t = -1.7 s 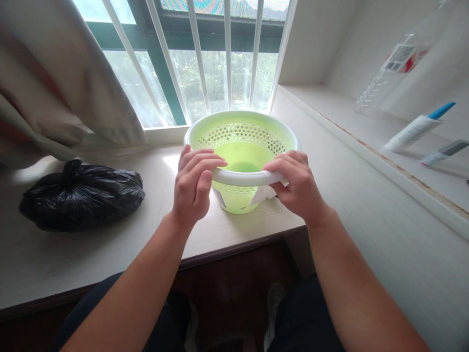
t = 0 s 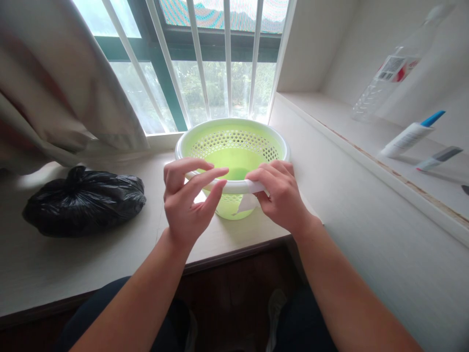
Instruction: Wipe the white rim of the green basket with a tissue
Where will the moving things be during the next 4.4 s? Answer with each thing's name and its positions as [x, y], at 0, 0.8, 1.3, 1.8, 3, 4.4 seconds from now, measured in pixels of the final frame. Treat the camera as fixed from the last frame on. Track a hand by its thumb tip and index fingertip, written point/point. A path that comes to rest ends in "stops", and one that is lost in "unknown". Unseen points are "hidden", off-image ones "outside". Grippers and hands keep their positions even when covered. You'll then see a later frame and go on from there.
left hand: [221, 182]/[224, 175] [234, 189]/[246, 177] [235, 191]/[244, 182] [236, 192]/[246, 178] [226, 186]/[236, 184] [223, 186]/[234, 183]

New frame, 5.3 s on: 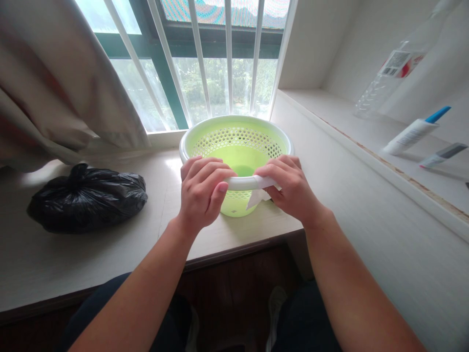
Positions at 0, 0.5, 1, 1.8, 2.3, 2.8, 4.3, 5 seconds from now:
green plastic basket with white rim: [237, 162] [237, 162] [235, 162] [220, 166] stops
white tissue: [262, 193] [261, 192] [257, 194] [241, 199] [238, 199] [240, 200] [245, 197] [248, 196]
left hand: [223, 183]/[235, 180] [224, 182]/[235, 180] [222, 183]/[232, 182] [199, 185]/[215, 189] [197, 185]/[213, 190] [199, 185]/[212, 190] stops
right hand: [262, 180]/[256, 180] [263, 180]/[256, 179] [260, 181]/[253, 182] [243, 187]/[236, 187] [242, 187]/[236, 188] [244, 189]/[236, 188] [246, 186]/[240, 186] [249, 184]/[243, 184]

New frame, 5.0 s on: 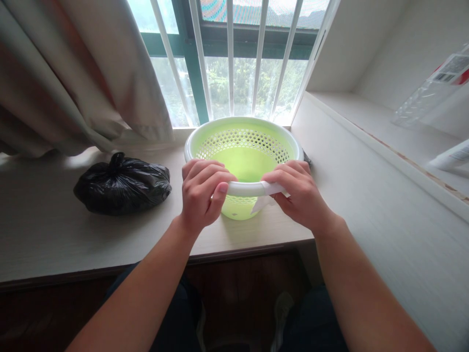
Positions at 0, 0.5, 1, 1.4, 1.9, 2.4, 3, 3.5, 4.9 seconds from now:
left hand: [224, 184]/[234, 186] [223, 184]/[233, 185] [224, 184]/[235, 185] [223, 183]/[234, 186] [222, 182]/[234, 185] [221, 182]/[234, 184] [221, 175]/[236, 180] [234, 182]/[250, 180] [242, 189]/[255, 181]

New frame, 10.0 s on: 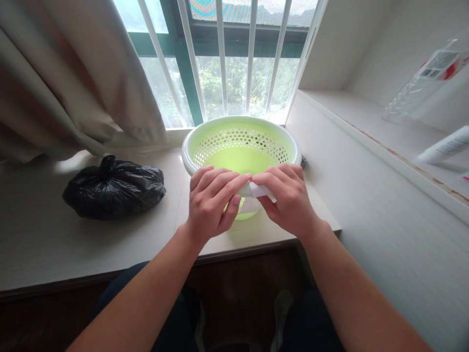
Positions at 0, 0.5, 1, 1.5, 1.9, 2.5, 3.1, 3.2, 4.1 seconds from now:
right hand: [255, 190]/[252, 184] [258, 189]/[256, 184] [261, 188]/[258, 185] [262, 188]/[259, 184] [264, 188]/[261, 185] [265, 190]/[260, 187] [260, 190]/[258, 187] [260, 189]/[259, 186] [265, 188]/[262, 186]

